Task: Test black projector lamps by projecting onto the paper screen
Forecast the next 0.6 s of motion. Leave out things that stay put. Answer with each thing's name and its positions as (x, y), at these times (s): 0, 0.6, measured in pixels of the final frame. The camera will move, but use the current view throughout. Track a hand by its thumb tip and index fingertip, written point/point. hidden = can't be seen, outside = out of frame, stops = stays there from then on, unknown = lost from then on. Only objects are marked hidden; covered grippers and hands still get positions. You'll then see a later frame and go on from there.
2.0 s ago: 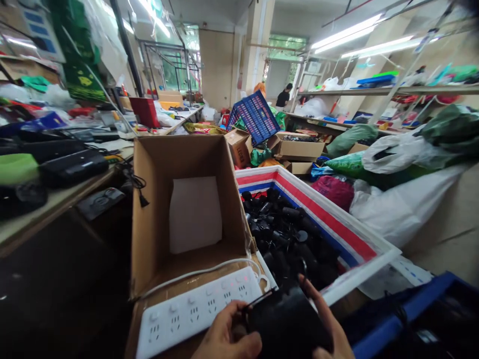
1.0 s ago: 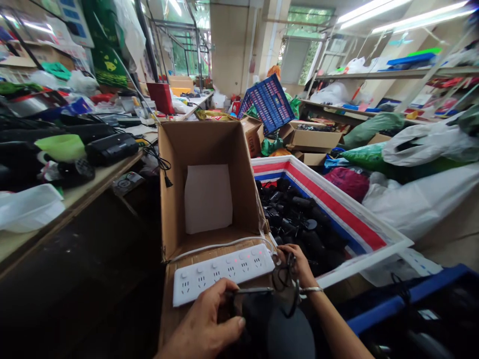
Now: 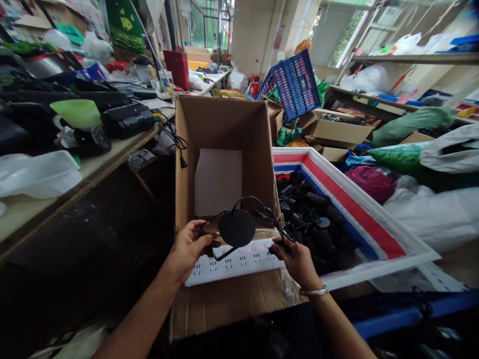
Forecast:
black projector lamp with cord: (233, 227) (251, 231)
left hand: (217, 235)/(206, 224) (229, 232)/(219, 224)
right hand: (273, 245)/(271, 243) (271, 256)/(270, 252)

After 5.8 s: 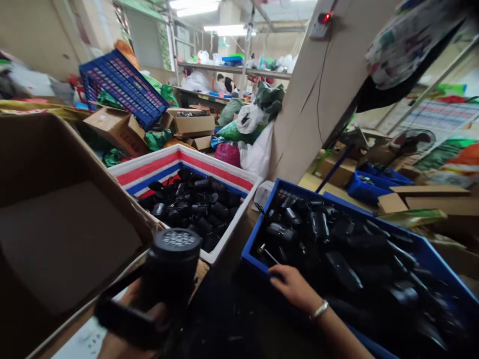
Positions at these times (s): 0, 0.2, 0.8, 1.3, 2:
black projector lamp with cord: hidden (212, 262) (237, 252) (240, 251) (240, 250)
small yellow-tipped metal tool: (270, 256) (270, 254) (277, 246) (271, 238) (275, 233)
right hand: (274, 281)/(268, 276) (277, 263)/(277, 262) (285, 255)/(285, 265) (278, 253)/(271, 239) (279, 248)/(276, 237)

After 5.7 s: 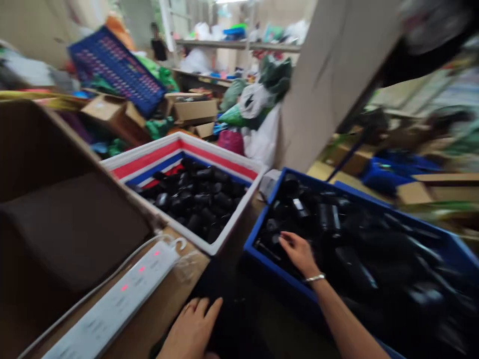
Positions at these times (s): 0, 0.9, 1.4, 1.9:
black projector lamp with cord: hidden (196, 350) (188, 357) (184, 332)
left hand: outside/(214, 303) outside/(189, 316) outside outside
right hand: (274, 239)/(274, 236) (261, 299)/(255, 282) (243, 295)/(245, 295) (244, 279)/(247, 272)

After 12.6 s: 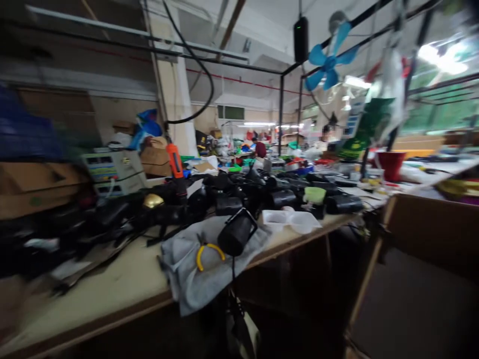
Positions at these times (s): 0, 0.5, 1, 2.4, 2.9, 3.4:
black projector lamp with cord: hidden (170, 287) (75, 234) hidden (158, 265) (129, 271)
yellow-handled cutting pliers: (207, 251) (207, 251) (207, 251) (207, 251) (201, 255) (194, 259)

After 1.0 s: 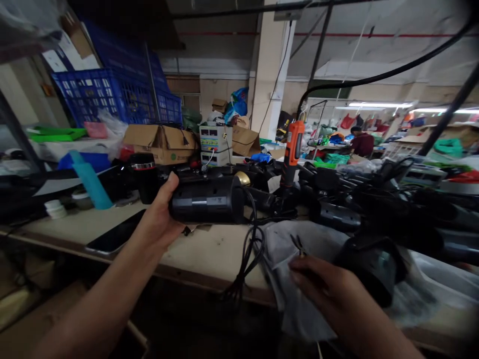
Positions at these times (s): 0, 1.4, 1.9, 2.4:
black projector lamp with cord: (207, 200) hidden (267, 265) (237, 254)
black projector lamp with bracket: (370, 267) (370, 267) (357, 263) (378, 270)
yellow-handled cutting pliers: (301, 251) (301, 251) (289, 255) (277, 259)
right hand: (289, 278)/(284, 279) (230, 237)/(224, 231) (325, 269)/(319, 275) (298, 264)/(290, 267)

